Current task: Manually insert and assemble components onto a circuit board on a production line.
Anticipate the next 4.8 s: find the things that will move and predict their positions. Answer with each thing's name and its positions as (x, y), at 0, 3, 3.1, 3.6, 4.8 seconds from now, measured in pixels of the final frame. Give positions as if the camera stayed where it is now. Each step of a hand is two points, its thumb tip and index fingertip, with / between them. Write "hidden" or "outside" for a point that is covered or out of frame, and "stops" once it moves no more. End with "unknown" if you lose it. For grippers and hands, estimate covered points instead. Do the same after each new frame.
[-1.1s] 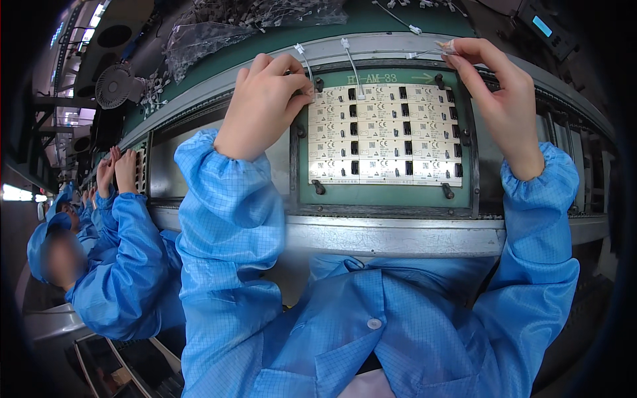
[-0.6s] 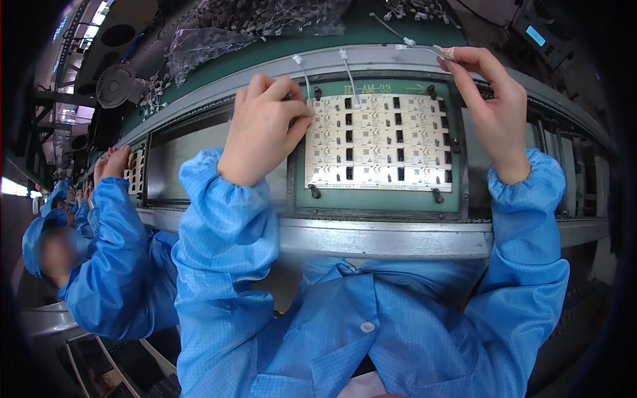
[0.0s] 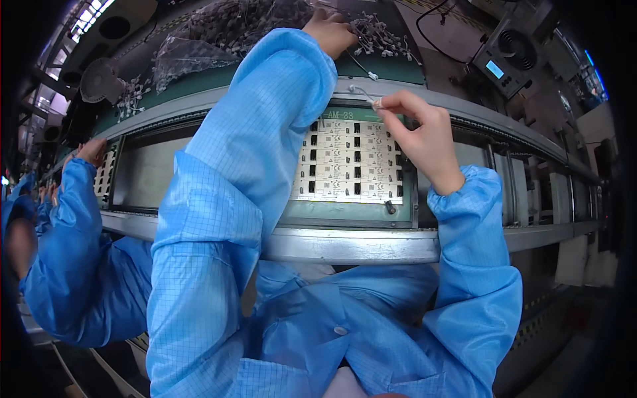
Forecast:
grey wire with white connector: hidden (420, 47) (415, 57) (362, 113) (366, 113)
left hand: (341, 42)/(344, 36) (285, 150)/(277, 150) (293, 145)/(277, 139) (354, 45)/(359, 43) (245, 102)/(249, 91)
right hand: (387, 111)/(386, 102) (451, 56)/(447, 47) (440, 85)/(436, 74) (381, 136)/(381, 127) (392, 54)/(390, 45)

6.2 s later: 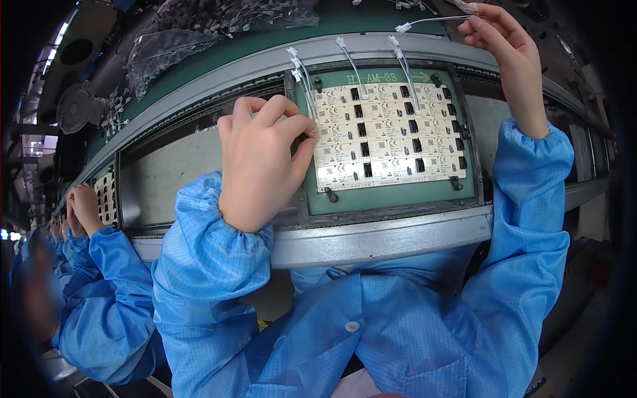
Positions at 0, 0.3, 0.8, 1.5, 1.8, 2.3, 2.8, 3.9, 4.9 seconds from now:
grey wire with white connector: (435, 19) (439, 17) (454, 10) (428, 21) (424, 27) (427, 26) (398, 43) (367, 81) (366, 84)
grey wire with white connector: hidden hidden hidden hidden hidden hidden outside (321, 105) (313, 97)
left hand: (306, 140)/(309, 132) (304, 140)/(306, 134) (323, 149)/(318, 149) (342, 9)/outside outside outside outside (306, 114)/(304, 106) (313, 129)/(311, 123)
right hand: (476, 16)/(466, 7) (478, 20)/(471, 11) (498, 35)/(486, 18) (465, 40)/(455, 26) (460, 46)/(456, 35) (460, 45)/(457, 33) (421, 69)/(419, 58) (388, 113)/(392, 109) outside

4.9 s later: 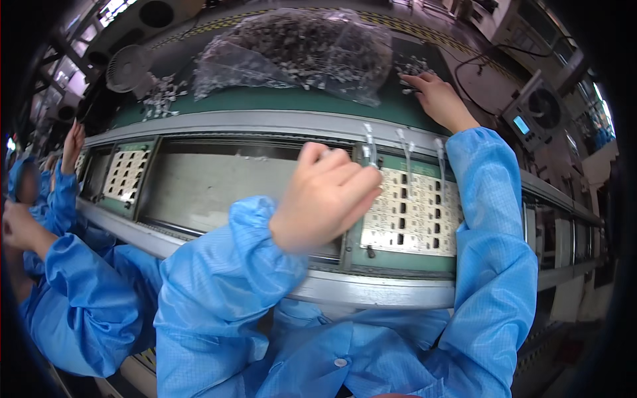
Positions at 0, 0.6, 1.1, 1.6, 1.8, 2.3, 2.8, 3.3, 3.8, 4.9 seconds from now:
grey wire with white connector: (379, 165) (383, 156) (375, 171) (375, 182) (374, 183) (375, 182) (375, 184) (375, 180) (376, 181) hidden
grey wire with white connector: hidden hidden (440, 94) (468, 134) (467, 128) (476, 132) (470, 138) (469, 134) (469, 135) (490, 230)
left hand: (369, 190)/(373, 185) (363, 179)/(363, 175) (366, 208)/(368, 200) (360, 219)/(364, 214) (357, 218)/(362, 213) (358, 221)/(364, 215) (355, 219)/(364, 212) (355, 214)/(359, 210) (358, 211)/(359, 209) (403, 100)/(404, 82)
right hand: (424, 94)/(410, 78) (454, 105)/(443, 93) (455, 99)/(449, 90) (495, 141)/(486, 128) (497, 143)/(487, 131) (503, 145)/(492, 128) (495, 144)/(488, 132) (499, 143)/(490, 128) (496, 142)/(486, 129) (507, 225)/(497, 219)

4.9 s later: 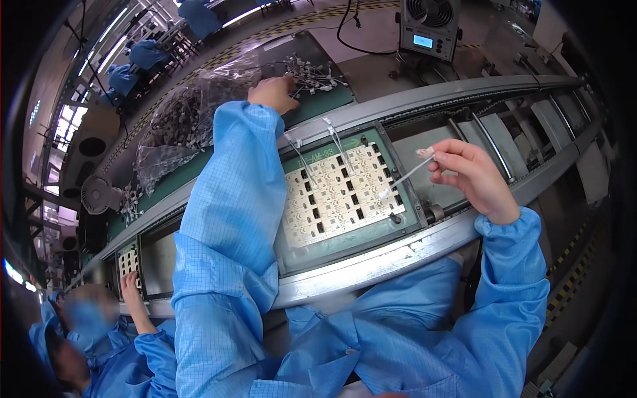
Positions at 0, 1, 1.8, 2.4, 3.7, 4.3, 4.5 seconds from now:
grey wire with white connector: (409, 174) (410, 193) (341, 162) stops
grey wire with white connector: hidden (274, 74) (244, 191) (253, 221) (273, 219) stops
grey wire with white connector: hidden hidden hidden hidden hidden (353, 72) (364, 80)
left hand: (293, 103)/(287, 86) (274, 76)/(268, 74) (250, 195)/(244, 182) (258, 248)/(257, 231) (284, 245)/(281, 240) stops
right hand: (437, 152)/(424, 154) (429, 156)/(420, 163) (364, 178)/(364, 171) (372, 178)/(364, 173) (345, 36)/(343, 30) (373, 54)/(367, 50) (385, 61)/(379, 57)

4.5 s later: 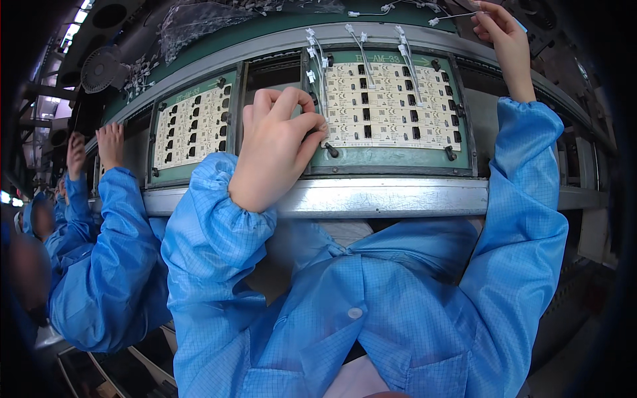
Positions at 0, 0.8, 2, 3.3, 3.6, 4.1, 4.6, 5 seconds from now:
grey wire with white connector: (456, 16) (445, 29) (415, 86) (421, 91) stops
grey wire with white connector: hidden hidden (341, 18) (354, 62) (372, 50) (358, 58) (365, 68) (369, 70)
grey wire with white connector: hidden hidden hidden hidden (413, 3) (416, 10) (418, 19) hidden
left hand: (318, 135)/(318, 128) (364, 17)/(367, 12) (353, 23)/(348, 21) (357, 44)/(351, 33) (373, 92)/(377, 81) (370, 91)/(371, 86) (362, 96)/(360, 93) (355, 101)/(356, 94)
right hand: (480, 13)/(475, 7) (480, 50)/(474, 27) (426, 118)/(427, 113) (435, 129)/(436, 123) (428, 14)/(428, 6) outside (462, 6)/(455, 4) (471, 10)/(465, 12)

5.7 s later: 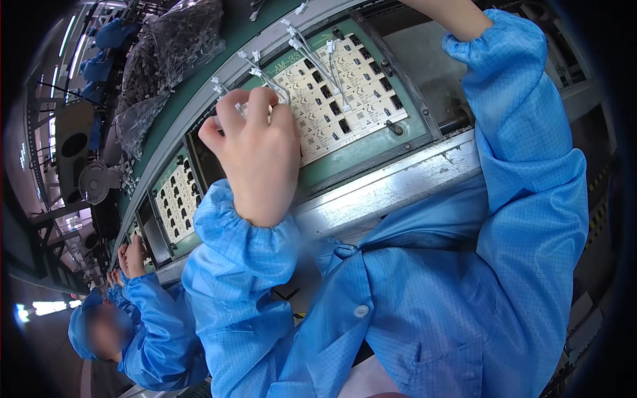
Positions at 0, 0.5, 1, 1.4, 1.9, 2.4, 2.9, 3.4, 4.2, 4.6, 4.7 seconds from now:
left hand: (285, 125)/(280, 117) (279, 127)/(276, 114) (283, 119)/(281, 108) (284, 113)/(287, 105) (285, 112)/(281, 103) (290, 107)/(279, 103) (290, 114)/(283, 110) (301, 118)/(296, 114) outside (255, 20)/(252, 12) (249, 26)/(248, 15)
right hand: outside outside outside outside outside outside outside outside (403, 14)/(391, 6) (401, 21)/(391, 15) (401, 22)/(392, 15)

